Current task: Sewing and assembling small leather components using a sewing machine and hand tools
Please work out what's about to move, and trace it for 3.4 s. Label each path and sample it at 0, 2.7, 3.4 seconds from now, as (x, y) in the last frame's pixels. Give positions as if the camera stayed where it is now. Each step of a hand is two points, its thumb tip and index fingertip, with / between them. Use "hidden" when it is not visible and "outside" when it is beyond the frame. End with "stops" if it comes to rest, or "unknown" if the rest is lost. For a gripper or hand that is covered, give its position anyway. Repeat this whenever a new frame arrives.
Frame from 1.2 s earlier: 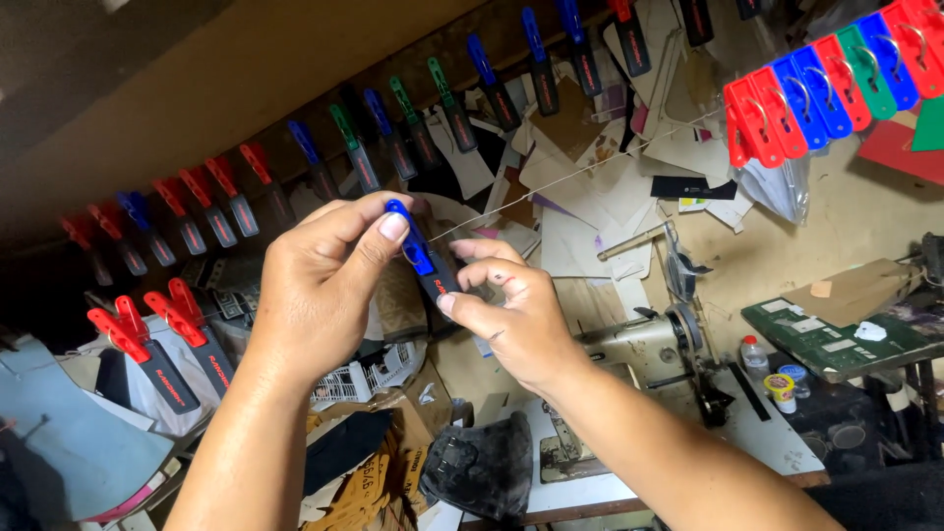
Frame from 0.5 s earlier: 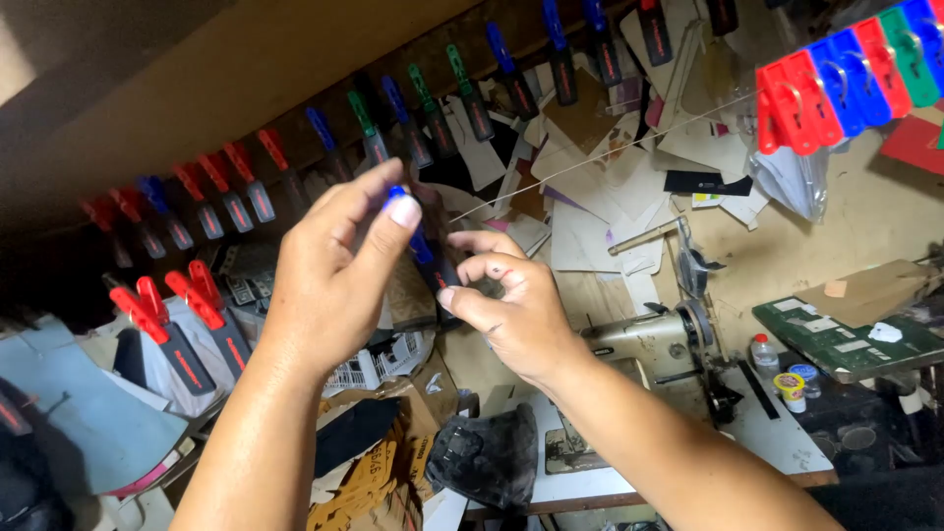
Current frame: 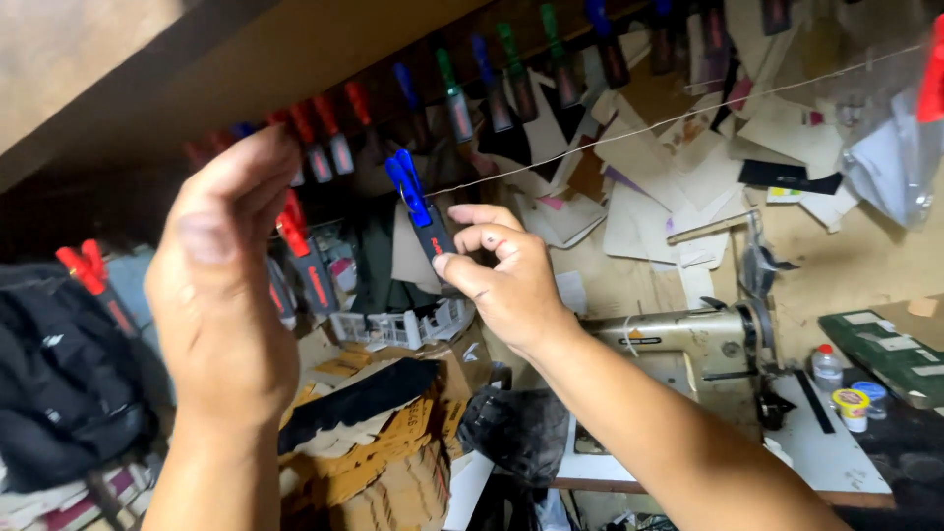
right hand: (442, 261)/(450, 266) outside unknown

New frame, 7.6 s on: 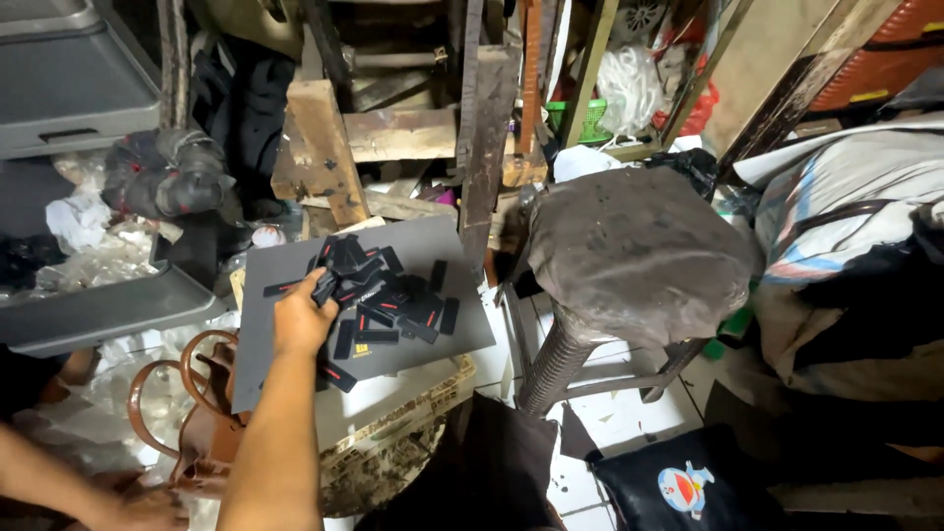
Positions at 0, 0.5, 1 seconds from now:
large bunch of black leather tags: (327, 283) (300, 270) (546, 399)
left hand: (327, 297)/(322, 270) (336, 277)/(331, 276) (596, 455)/(539, 313)

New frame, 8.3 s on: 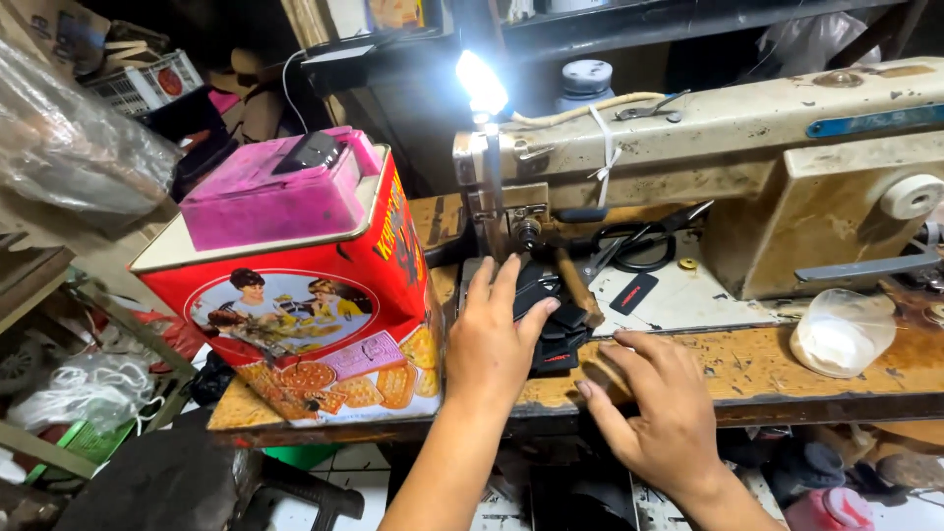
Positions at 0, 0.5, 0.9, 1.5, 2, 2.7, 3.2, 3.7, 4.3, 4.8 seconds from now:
black leather tag with red logo: hidden hidden hidden (594, 253) outside outside outside outside (325, 89) (316, 108)
left hand: (550, 304)/(515, 258) (547, 298)/(537, 273) (548, 301)/(547, 295) (560, 211)/(561, 221) outside outside outside outside (275, 34)/(285, 31) (291, 77)/(293, 66)
right hand: (586, 383)/(606, 349) (583, 354)/(599, 306) (569, 333)/(573, 295) (629, 226)/(585, 287) (696, 8)/(685, 51) outside outside outside (323, 151)/(333, 137) (320, 145)/(323, 133)

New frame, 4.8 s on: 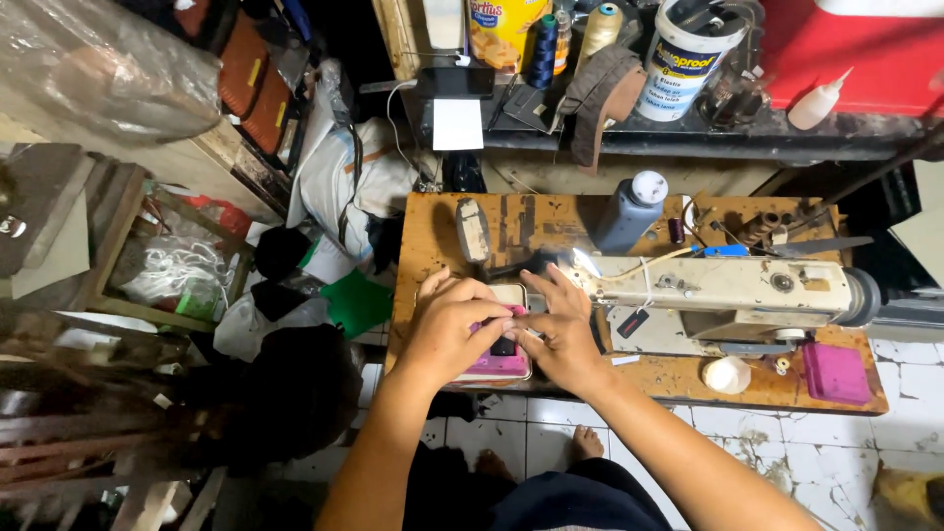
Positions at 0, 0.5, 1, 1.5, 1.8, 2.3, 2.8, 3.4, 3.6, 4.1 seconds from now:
black leather tag with red logo: (512, 327) (506, 326) (497, 328) (494, 329) (502, 329) (520, 327) (517, 326) (529, 312) (525, 303) (536, 299)
left hand: (506, 322)/(507, 316) (496, 321)/(496, 317) (482, 329)/(481, 323) (477, 329)/(473, 326) (480, 329)/(477, 328) (493, 331)/(492, 329) (495, 330)/(495, 329) (503, 324)/(501, 320) (514, 324)/(504, 301) (532, 314)/(510, 285)
right hand: (507, 333)/(507, 325) (512, 337)/(513, 331) (507, 338)/(509, 332) (509, 339)/(511, 332) (516, 340)/(520, 332) (532, 336)/(537, 328) (533, 332)/(532, 322) (541, 317)/(532, 304) (538, 305)/(529, 281) (533, 304)/(520, 285)

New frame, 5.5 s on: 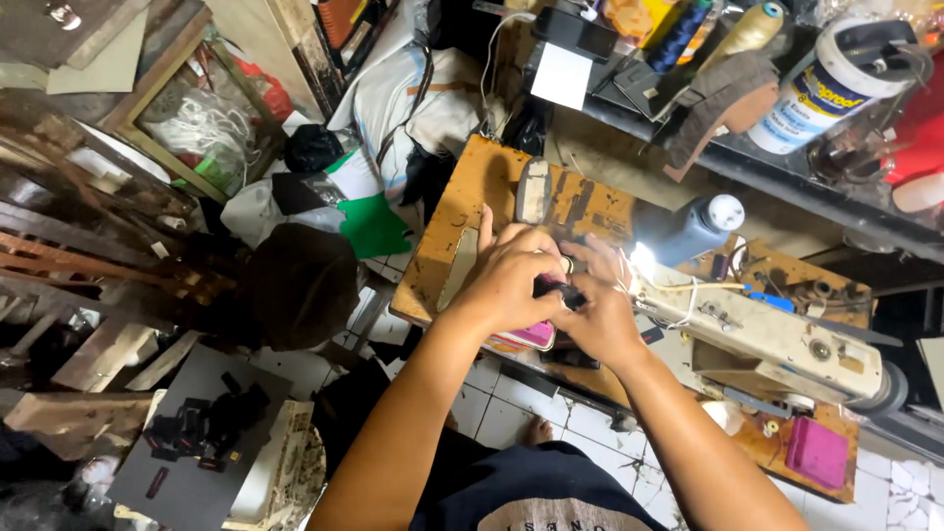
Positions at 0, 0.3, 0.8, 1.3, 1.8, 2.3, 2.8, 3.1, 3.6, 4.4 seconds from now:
black leather tag with red logo: (562, 292) (560, 290) (547, 288) (539, 293) (551, 298) (558, 301) (560, 299) (560, 301) (590, 296) (604, 334)
left hand: (557, 298)/(557, 284) (555, 295)/(555, 283) (538, 291)/(538, 282) (522, 294)/(524, 284) (535, 301)/(537, 293) (543, 307)/(544, 297) (553, 310)/(549, 299) (555, 313)/(552, 301) (575, 309)/(571, 297) (608, 322)/(618, 311)
right hand: (549, 298)/(561, 291) (549, 298)/(560, 290) (545, 302)/(553, 290) (547, 308)/(552, 297) (561, 317)/(569, 306) (572, 317)/(580, 307) (567, 313)/(575, 302) (567, 314)/(575, 301) (600, 309)/(608, 299) (685, 404)/(667, 296)

